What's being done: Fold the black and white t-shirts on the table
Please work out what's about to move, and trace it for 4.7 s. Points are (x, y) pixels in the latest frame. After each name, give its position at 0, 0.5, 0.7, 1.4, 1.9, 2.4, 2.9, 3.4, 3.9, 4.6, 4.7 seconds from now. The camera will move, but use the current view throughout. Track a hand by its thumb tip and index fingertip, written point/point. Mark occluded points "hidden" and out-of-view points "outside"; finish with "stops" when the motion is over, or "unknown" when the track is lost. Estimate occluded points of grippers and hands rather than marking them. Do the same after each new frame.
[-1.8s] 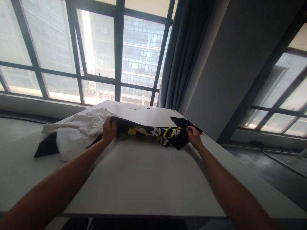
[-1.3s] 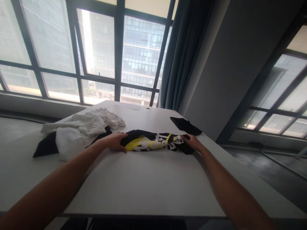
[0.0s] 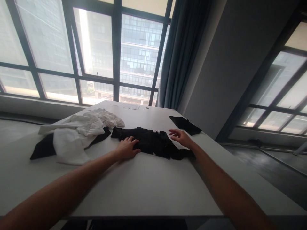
black t-shirt with white and yellow print: (151, 142) (154, 142) (154, 143) (150, 146) (148, 143) (149, 146) (150, 144) (151, 146) (153, 150) stops
left hand: (139, 149)/(139, 141) (125, 134)/(129, 135) (120, 129)/(122, 130) (133, 141)/(137, 141) (112, 126)/(113, 119) (128, 136)/(129, 134) (109, 123)/(109, 120) (125, 137)/(125, 135) (124, 135)/(119, 138) (128, 138)/(126, 138) (128, 139)/(127, 138)
right hand: (171, 140)/(167, 133) (177, 135)/(175, 135) (178, 140)/(178, 142) (164, 145)/(160, 142) (175, 150)/(175, 150) (166, 140)/(165, 139) (190, 139)/(191, 141) (181, 141)/(180, 138) (191, 148)/(190, 148) (178, 143)/(175, 138) (179, 143)/(175, 139)

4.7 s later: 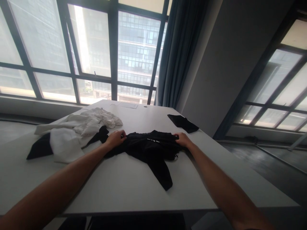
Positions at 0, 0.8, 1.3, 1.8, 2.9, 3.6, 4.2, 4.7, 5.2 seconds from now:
black t-shirt with white and yellow print: (150, 147) (150, 149) (149, 138) (149, 127) (144, 124) (144, 126) (144, 128) (147, 132) (147, 133)
left hand: (125, 138)/(125, 137) (124, 141)/(126, 140) (123, 105)/(123, 103) unknown
right hand: (176, 141)/(173, 137) (179, 142)/(175, 140) (173, 112)/(174, 110) (154, 133)/(153, 130) (165, 136)/(161, 133) (162, 134)/(164, 136) (169, 135)/(166, 132) (171, 135)/(173, 138) (171, 136)/(172, 136)

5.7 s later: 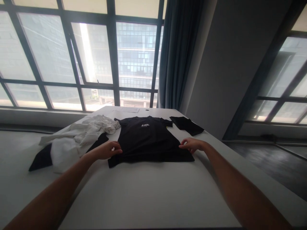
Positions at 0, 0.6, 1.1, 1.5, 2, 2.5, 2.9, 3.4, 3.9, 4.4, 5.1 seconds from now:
black t-shirt with white and yellow print: (147, 140) (147, 142) (148, 142) (148, 141) (147, 142) (148, 142) (148, 143) (148, 144) (147, 151) (148, 156) (149, 153)
left hand: (123, 153)/(120, 154) (114, 160)/(121, 153) (121, 154)/(127, 152) (124, 153)/(129, 150) (118, 153)/(117, 154) (119, 156)/(124, 154) (117, 157)/(115, 156) (111, 144)/(113, 153) (126, 151)/(127, 149) (125, 134)/(121, 134) (128, 122)/(124, 119)
right hand: (178, 148)/(181, 146) (184, 151)/(187, 148) (182, 150)/(176, 141) (178, 144)/(175, 142) (184, 150)/(181, 149) (182, 149)/(183, 149) (183, 145)/(183, 144) (189, 136)/(185, 139) (179, 143)/(176, 146) (177, 142)/(179, 144) (178, 142)/(180, 144)

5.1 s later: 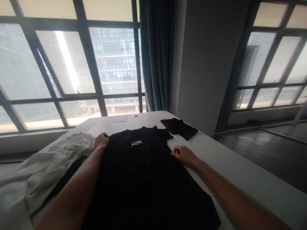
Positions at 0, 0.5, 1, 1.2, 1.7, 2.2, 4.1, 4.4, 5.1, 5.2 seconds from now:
black t-shirt with white and yellow print: (140, 174) (145, 175) (146, 174) (146, 175) (146, 174) (145, 172) (144, 167) (144, 166) (137, 170) (137, 171)
left hand: (111, 137)/(107, 134) (136, 140)/(138, 136) (134, 140)/(135, 138) (134, 141)/(133, 141) (123, 141)/(123, 141) (119, 138)/(118, 139) (125, 151)/(126, 145) stops
right hand: (172, 154)/(175, 156) (172, 154)/(175, 156) (172, 154)/(174, 155) (172, 154)/(174, 155) (172, 154)/(175, 156) (172, 154)/(175, 155) (165, 135)/(169, 137) (159, 128)/(159, 131) (134, 147)/(138, 139) (134, 147)/(139, 140)

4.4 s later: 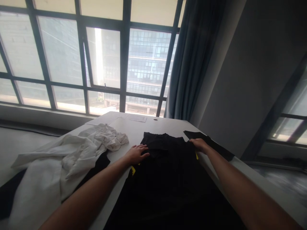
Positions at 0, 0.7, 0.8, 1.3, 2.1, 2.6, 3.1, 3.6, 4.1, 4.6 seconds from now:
black t-shirt with white and yellow print: (167, 179) (159, 181) (159, 182) (158, 179) (165, 176) (160, 172) (157, 172) (161, 172) stops
left hand: (150, 154)/(149, 149) (149, 155)/(149, 149) (149, 155)/(149, 149) (147, 151)/(146, 147) (151, 152)/(147, 145) (145, 132)/(142, 129) unknown
right hand: (188, 140)/(188, 143) (159, 154)/(162, 145) (159, 153)/(162, 146) (160, 147)/(163, 142) (191, 144)/(191, 143) (199, 141)/(199, 144) (193, 143)/(194, 144) (191, 143)/(192, 144) (190, 143)/(191, 144) (193, 142)/(193, 143)

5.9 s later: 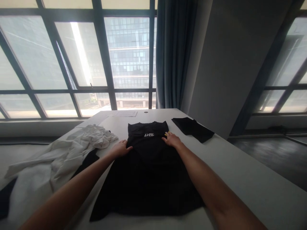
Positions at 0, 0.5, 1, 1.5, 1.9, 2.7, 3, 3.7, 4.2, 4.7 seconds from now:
black t-shirt with white and yellow print: (149, 164) (151, 164) (153, 170) (155, 172) (153, 176) (153, 172) (154, 188) (152, 178) (152, 169) (154, 171)
left hand: (132, 147)/(128, 141) (121, 174)/(117, 165) (124, 179)/(128, 166) (135, 222)/(141, 193) outside/(131, 195) (112, 199)/(110, 200) outside (133, 197)/(129, 196) (134, 173)/(130, 173) (139, 174)/(135, 175)
right hand: (162, 138)/(165, 134) (183, 168)/(185, 162) (191, 177)/(181, 161) (190, 202)/(187, 189) (184, 206)/(185, 193) (199, 176)/(199, 172) (209, 202)/(204, 189) (187, 179)/(189, 175) (171, 172)/(177, 169) (171, 169)/(175, 169)

